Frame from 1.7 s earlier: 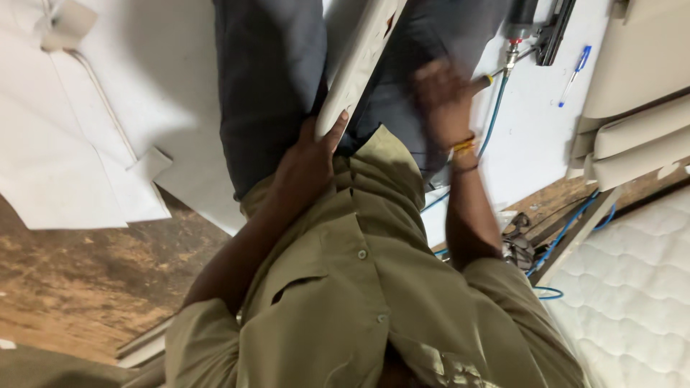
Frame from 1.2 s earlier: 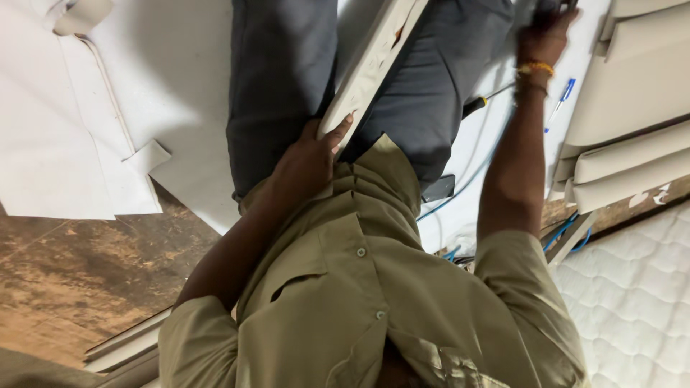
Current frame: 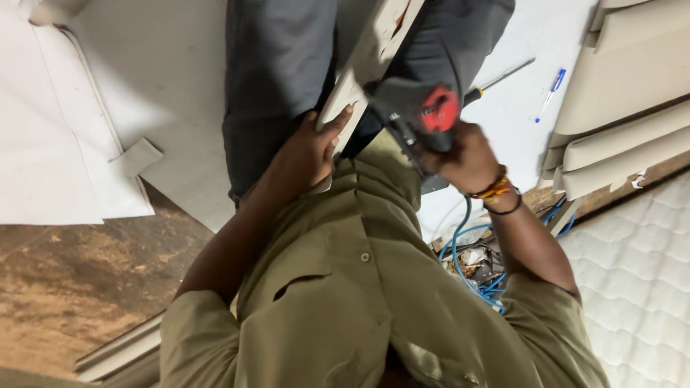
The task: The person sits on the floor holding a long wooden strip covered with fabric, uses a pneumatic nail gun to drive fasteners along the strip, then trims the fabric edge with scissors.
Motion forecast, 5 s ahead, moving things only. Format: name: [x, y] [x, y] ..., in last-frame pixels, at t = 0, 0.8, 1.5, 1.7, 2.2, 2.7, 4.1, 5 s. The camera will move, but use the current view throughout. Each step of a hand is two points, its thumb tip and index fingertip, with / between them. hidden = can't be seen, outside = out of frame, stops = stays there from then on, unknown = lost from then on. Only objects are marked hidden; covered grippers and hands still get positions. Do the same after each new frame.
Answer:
long wooden strip covered in beige fabric: [383, 41] outside [400, 5] [398, 9] [381, 45] [382, 38] outside outside
grey and red pneumatic nail gun: [418, 116] [416, 74] [396, 71] [395, 70] [542, 44] [516, 45] stops
left hand: [334, 145]/[350, 108] [350, 73]/[345, 57] [354, 90]/[352, 76] [354, 92]/[354, 77] [312, 142]/[309, 116] [320, 135]/[314, 111] [359, 62]/[370, 61] outside
right hand: [422, 151]/[426, 129] [420, 111]/[424, 76] [408, 114]/[401, 74] [413, 111]/[405, 71] [523, 65]/[552, 36] [496, 39]/[517, 24] [383, 140]/[400, 128] [394, 122]/[401, 118]

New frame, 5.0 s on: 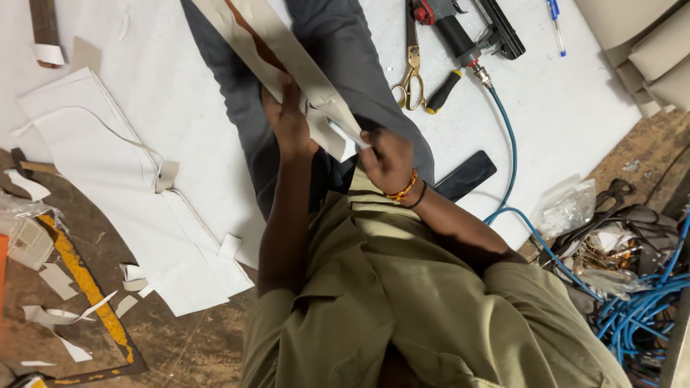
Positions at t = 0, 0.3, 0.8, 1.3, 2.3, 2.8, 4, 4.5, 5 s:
long wooden strip covered in beige fabric: [246, 30] [248, 41] [236, 37] [239, 29] [260, 50] [265, 54] [257, 43] [243, 26] [240, 19]
large brass-handled scissors: [413, 56] [413, 56] [414, 54] [421, 73] [393, 144] [396, 148] [432, 112] [393, 76] [395, 71]
beige and white fabric offcut: hidden hidden hidden hidden hidden hidden [350, 59] [353, 51] [357, 44]
left hand: [291, 80]/[287, 67] [283, 82]/[285, 72] [284, 72]/[278, 65] [330, 92]/[291, 64] [342, 106]/[293, 68] [345, 109]/[295, 69] [338, 70]/[333, 69] [352, 52]/[349, 52] [358, 40]/[358, 40]
right hand: [362, 143]/[365, 137] [370, 142]/[368, 141] [400, 87]/[412, 73] [424, 93]/[429, 114] [417, 166]/[419, 184] [412, 169]/[420, 184] [438, 151]/[469, 136] [405, 104]/[434, 87] [414, 91]/[438, 85]

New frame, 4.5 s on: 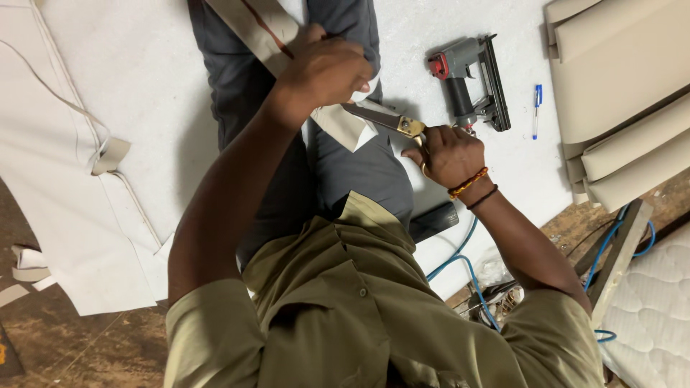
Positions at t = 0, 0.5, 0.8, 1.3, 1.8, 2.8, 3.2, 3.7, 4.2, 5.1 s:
long wooden strip covered in beige fabric: [256, 19] [254, 10] [241, 5] [237, 30] [268, 48] [274, 46] [278, 49] [273, 49] [269, 53] [271, 62]
large brass-handled scissors: [403, 125] [403, 119] [405, 161] [398, 198] [388, 197] [372, 177] [376, 174] [389, 168] [404, 131] [436, 155]
beige and white fabric offcut: [367, 84] [370, 76] [346, 68] [346, 119] [333, 145] [353, 162] [358, 166] [331, 152] [367, 76] hidden
left hand: [365, 85]/[361, 82] [373, 74]/[371, 72] [333, 85]/[332, 80] [335, 133]/[333, 128] [327, 157]/[330, 146] [346, 171]/[343, 167] [349, 173]/[348, 169] [321, 158]/[319, 149] [369, 69]/[357, 69] [352, 73]/[355, 68]
right hand: [402, 150]/[432, 142] [412, 137]/[435, 139] [415, 190]/[415, 193] [431, 224]/[423, 236] [414, 215]/[407, 232] [393, 191]/[392, 214] [393, 186]/[397, 206] [404, 197]/[405, 196] [401, 161]/[436, 146] [429, 192]/[453, 189]

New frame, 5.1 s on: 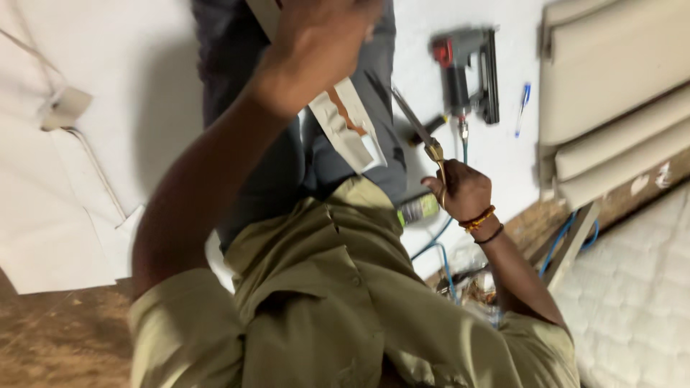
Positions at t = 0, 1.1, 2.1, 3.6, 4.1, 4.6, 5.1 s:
long wooden strip covered in beige fabric: [275, 22] [317, 77] outside outside outside outside outside
large brass-handled scissors: [430, 143] [389, 191] [384, 186] [427, 130] [418, 105] [423, 129] [388, 81]
beige and white fabric offcut: hidden hidden [355, 10] [406, 52] [439, 72] [457, 92] [484, 102]
left hand: [362, 47]/[366, 41] [374, 144]/[365, 138] [403, 64]/[399, 60] [412, 39]/[399, 39] [445, 66]/[445, 60] [461, 82]/[451, 80] [484, 89]/[475, 86]
right hand: [420, 180]/[443, 178] [402, 220]/[413, 223] [418, 203]/[388, 230] [407, 166]/[441, 156] [410, 128]/[434, 129] [405, 139]/[435, 131] [409, 124]/[420, 107]

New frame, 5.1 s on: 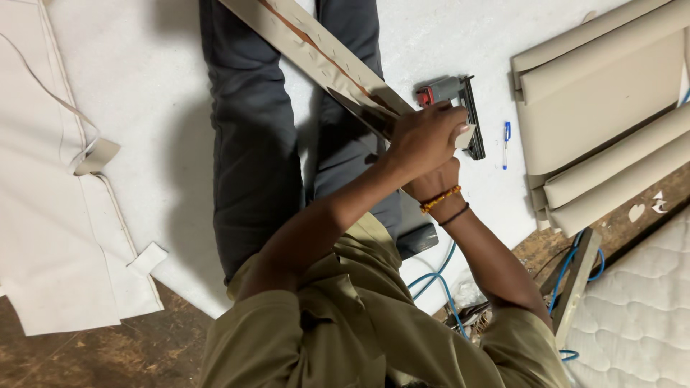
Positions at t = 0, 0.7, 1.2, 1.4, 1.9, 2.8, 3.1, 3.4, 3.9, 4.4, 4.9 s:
long wooden strip covered in beige fabric: [293, 32] [290, 24] [290, 24] [293, 21] [327, 42] [270, 31] [281, 81] [293, 102] [303, 116] [312, 97] [327, 110]
large brass-handled scissors: [379, 124] [375, 101] [368, 95] [372, 94] [358, 183] [411, 187] [410, 187] [406, 185] [411, 175] [387, 155] [371, 138]
beige and white fabric offcut: [465, 137] [491, 131] [504, 131] [506, 137] [335, 146] [83, 113] stops
left hand: [463, 125]/[454, 124] [488, 123]/[476, 125] [500, 126]/[490, 126] [513, 133]/[501, 130] [319, 147]/[323, 126] [327, 67]/[325, 54] [330, 71]/[317, 63] [337, 75]/[320, 73] [318, 104]/[302, 89] [295, 51]/[277, 35] [320, 75]/[282, 50]
right hand: [401, 161]/[410, 145] [367, 147]/[379, 121] [363, 128]/[376, 105] [364, 123]/[379, 102] [354, 208]/[370, 197] [397, 213]/[404, 222] [396, 210]/[403, 217] [394, 205]/[399, 216] [401, 199]/[399, 212] [355, 195]/[377, 183] [354, 161]/[373, 159]

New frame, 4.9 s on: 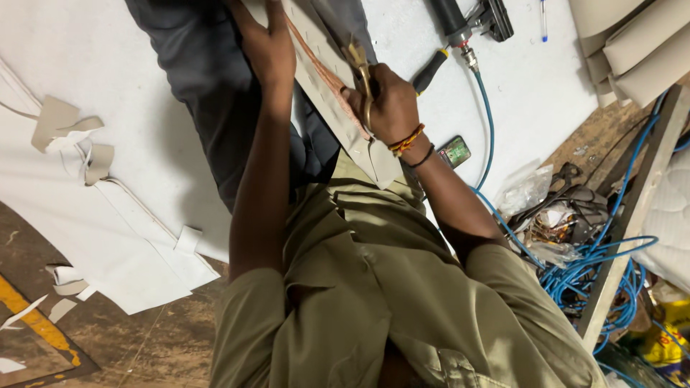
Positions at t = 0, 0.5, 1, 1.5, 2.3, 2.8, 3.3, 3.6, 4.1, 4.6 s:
long wooden strip covered in beige fabric: [298, 38] [293, 41] [294, 38] [291, 25] [301, 31] [296, 25] [298, 22] [294, 13] [291, 4] [292, 19]
large brass-handled scissors: [357, 56] [367, 47] [364, 49] [336, 24] [352, 20] [350, 19] [351, 14] [363, 10] [367, 6] [453, 117]
left hand: outside [337, 123]/[312, 74] [319, 118]/[309, 62] [328, 112]/[314, 48] [340, 113]/[313, 54] [334, 120]/[311, 62] [338, 114]/[323, 49] [342, 120]/[332, 55] [342, 118]/[334, 54] [318, 91]/[301, 54]
right hand: [344, 92]/[366, 82] [347, 93]/[369, 91] [346, 92]/[369, 91] [326, 73]/[350, 46] [334, 53]/[349, 40] [334, 55]/[347, 43] [331, 57]/[347, 45] [343, 63]/[357, 51] [344, 64]/[360, 52] [448, 159]/[442, 164]

